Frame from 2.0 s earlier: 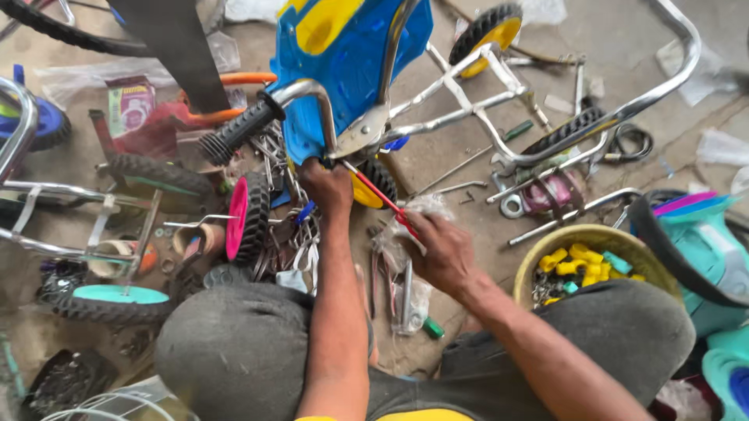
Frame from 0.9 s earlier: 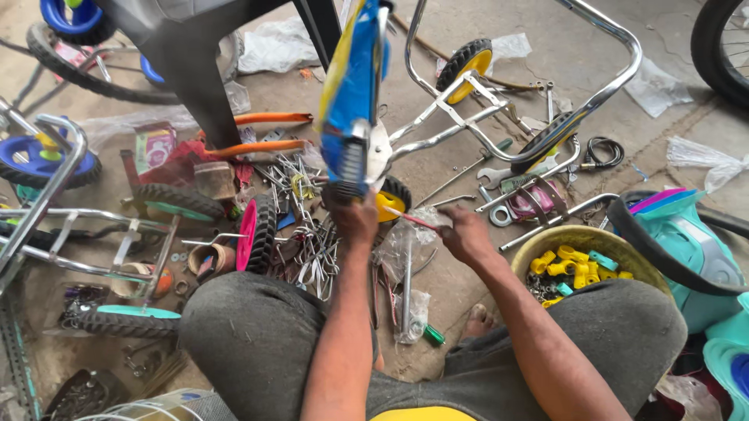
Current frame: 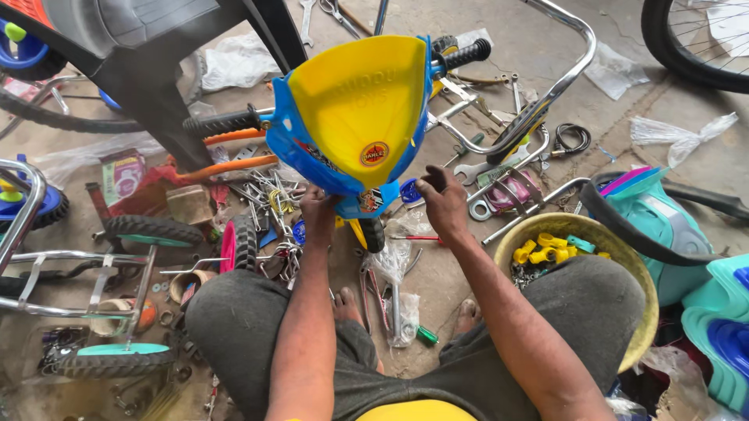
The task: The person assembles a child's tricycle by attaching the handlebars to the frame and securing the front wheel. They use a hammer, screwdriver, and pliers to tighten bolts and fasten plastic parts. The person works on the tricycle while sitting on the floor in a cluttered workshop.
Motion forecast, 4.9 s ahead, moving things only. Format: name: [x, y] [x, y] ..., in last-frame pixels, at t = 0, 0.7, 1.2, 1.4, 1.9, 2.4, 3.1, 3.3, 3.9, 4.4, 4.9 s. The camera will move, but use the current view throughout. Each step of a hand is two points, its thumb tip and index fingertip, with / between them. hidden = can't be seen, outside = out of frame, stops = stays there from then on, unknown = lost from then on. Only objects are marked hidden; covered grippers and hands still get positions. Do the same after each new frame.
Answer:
blue and yellow tricycle: [363, 146] [417, 88] [442, 96] [448, 94] [453, 95] [454, 98] [460, 96] [466, 94] [473, 88] [463, 84] [459, 92]
left hand: [348, 182]/[341, 174] [381, 118]/[383, 107] [382, 108]/[394, 111] [391, 108]/[408, 107] [410, 127]/[418, 121] [408, 129]/[416, 119] [403, 120]/[419, 111] [412, 123]/[427, 109] [417, 113]/[423, 95] [424, 113]/[418, 100] [422, 121]/[420, 107]
right hand: [419, 182]/[428, 166] [407, 201]/[399, 186] [416, 211]/[411, 196] [422, 208]/[416, 193] [438, 216]/[433, 195] [432, 215]/[429, 194] [437, 212]/[433, 193] [446, 213]/[441, 191] [451, 210]/[445, 192] [434, 207]/[433, 188] [427, 210]/[428, 191]

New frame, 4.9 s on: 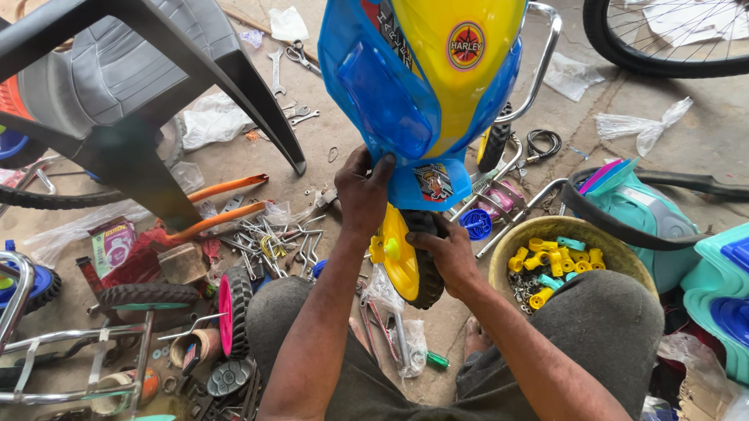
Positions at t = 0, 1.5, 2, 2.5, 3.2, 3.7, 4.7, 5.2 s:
blue and yellow tricycle: [419, 126] [399, 134] [363, 177] [345, 173] [352, 182] [352, 182] [352, 182] [364, 172]
left hand: [390, 157]/[386, 144] [369, 148]/[362, 139] [350, 190]/[342, 188] [357, 219]/[346, 209] [514, 277]/[512, 269] [400, 221]/[397, 217] [366, 260]/[361, 255] [327, 201]/[341, 198]
right hand: [410, 238]/[410, 220] [418, 241]/[413, 216] [455, 275]/[451, 265] [469, 259]/[470, 243] [547, 285]/[547, 269] [398, 220]/[392, 209] [367, 247]/[363, 239] [425, 281]/[418, 263]

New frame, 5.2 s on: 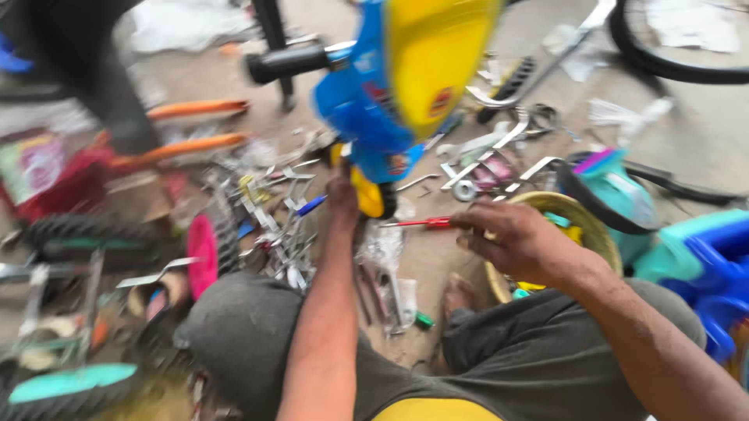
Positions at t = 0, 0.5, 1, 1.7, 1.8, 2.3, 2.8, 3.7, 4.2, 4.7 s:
blue and yellow tricycle: [386, 117] [455, 71] [502, 70] stops
large metal scissors: hidden hidden outside outside outside outside [325, 54] [608, 273] [518, 226] [530, 207]
left hand: [341, 144]/[352, 142] [419, 106]/[428, 107] [447, 107]/[440, 117] [318, 100]/[316, 98] [319, 106]/[315, 104] [317, 113]/[314, 116] [337, 101]/[307, 78] [540, 251]/[531, 249] [490, 233]/[480, 220] [499, 211]/[492, 228]
right hand: [468, 245]/[459, 226] [427, 208]/[424, 183] [423, 186]/[416, 167] [331, 45]/[336, 49] [329, 28]/[336, 32] [319, 10]/[322, 9] [344, 89]/[338, 99] [601, 186]/[603, 193] [538, 206]/[553, 194] [509, 216]/[519, 204]

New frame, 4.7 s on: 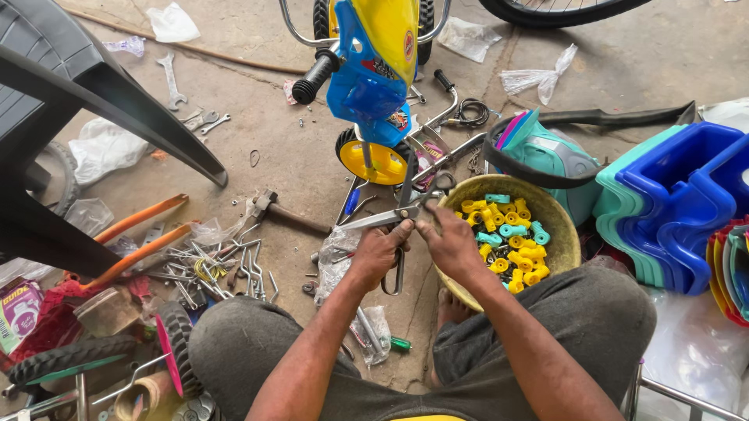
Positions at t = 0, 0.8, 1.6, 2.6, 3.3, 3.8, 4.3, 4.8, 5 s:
blue and yellow tricycle: [374, 94] [374, 94] [369, 93] [365, 99] [363, 82] [377, 85] [389, 92] [408, 97] [411, 93]
large metal scissors: [405, 215] [417, 202] [457, 190] [497, 161] [425, 198] [432, 179] [443, 167] [456, 162] [452, 168]
left hand: [408, 221]/[410, 237] [412, 222]/[417, 207] [370, 126]/[342, 125] [328, 136]/[357, 157] [318, 115]/[349, 144] [327, 90]/[355, 118] [350, 105]/[370, 110] [385, 118]/[399, 108] [387, 116]/[397, 102]
right hand: [420, 222]/[428, 206] [422, 207]/[402, 218] [451, 190]/[445, 190] [491, 169]/[515, 161] [432, 183]/[420, 184] [445, 172]/[433, 170] [451, 167]/[447, 165] [464, 164]/[462, 163] [467, 164]/[459, 162]

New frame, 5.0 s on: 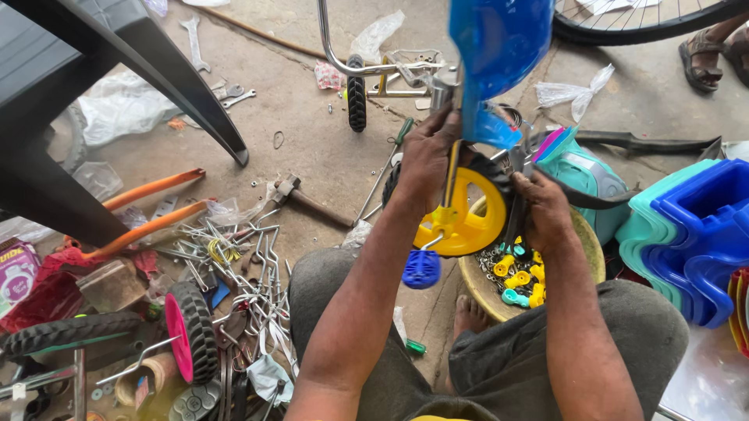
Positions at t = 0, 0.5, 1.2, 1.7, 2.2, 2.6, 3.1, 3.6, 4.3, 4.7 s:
blue and yellow tricycle: [474, 94] [440, 106] [451, 99] [440, 93] [427, 93] [425, 93] [425, 94] [424, 93] [426, 96] [430, 93]
large metal scissors: [520, 178] [479, 214] [491, 209] [494, 218] [486, 181] [466, 145] [453, 140] [446, 137] [476, 162] [429, 135]
left hand: [456, 115]/[464, 102] [392, 126]/[397, 107] [433, 120]/[415, 108] [429, 116]/[421, 118] [424, 120]/[416, 120] [423, 121]/[414, 114] [420, 121]/[414, 115] [420, 124]/[415, 115] [429, 124]/[417, 118] [429, 128]/[415, 119]
right hand: [519, 174]/[509, 171] [477, 185]/[467, 184] [495, 180]/[485, 181] [493, 203]/[492, 200] [493, 202]/[495, 179] [470, 173]/[471, 149] [463, 167]/[463, 142] [466, 166]/[465, 141] [466, 161]/[465, 146] [450, 158]/[457, 148]

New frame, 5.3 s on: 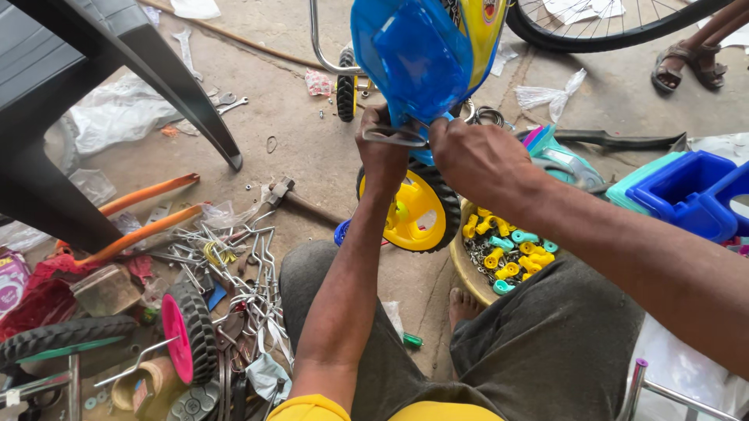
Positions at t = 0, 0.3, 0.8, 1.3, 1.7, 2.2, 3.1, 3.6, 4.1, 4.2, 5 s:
blue and yellow tricycle: [421, 94] [420, 89] [422, 88] [407, 93] [409, 97] [413, 95] [414, 89] [414, 97] [413, 99] [413, 97] [406, 100]
large metal scissors: [415, 139] [426, 112] [424, 139] [456, 142] [419, 127] [410, 121] [417, 122] [420, 129] [424, 130] [425, 128] [396, 130]
left hand: [415, 119]/[400, 109] [412, 123]/[399, 112] [412, 129]/[408, 115] [399, 136]/[399, 113] [393, 136]/[395, 113] [397, 133]/[398, 113] [403, 133]/[406, 109] [403, 134]/[405, 115] [403, 136]/[405, 116] [402, 136]/[405, 117] [402, 136]/[402, 126]
right hand: [455, 148]/[450, 137] [432, 149]/[442, 142] [441, 157]/[449, 143] [446, 167]/[457, 173] [425, 164]/[433, 151] [435, 165]/[434, 151] [434, 161]/[435, 146] [435, 171]/[444, 156] [436, 165]/[442, 155] [435, 164]/[437, 149] [414, 159]/[422, 156]

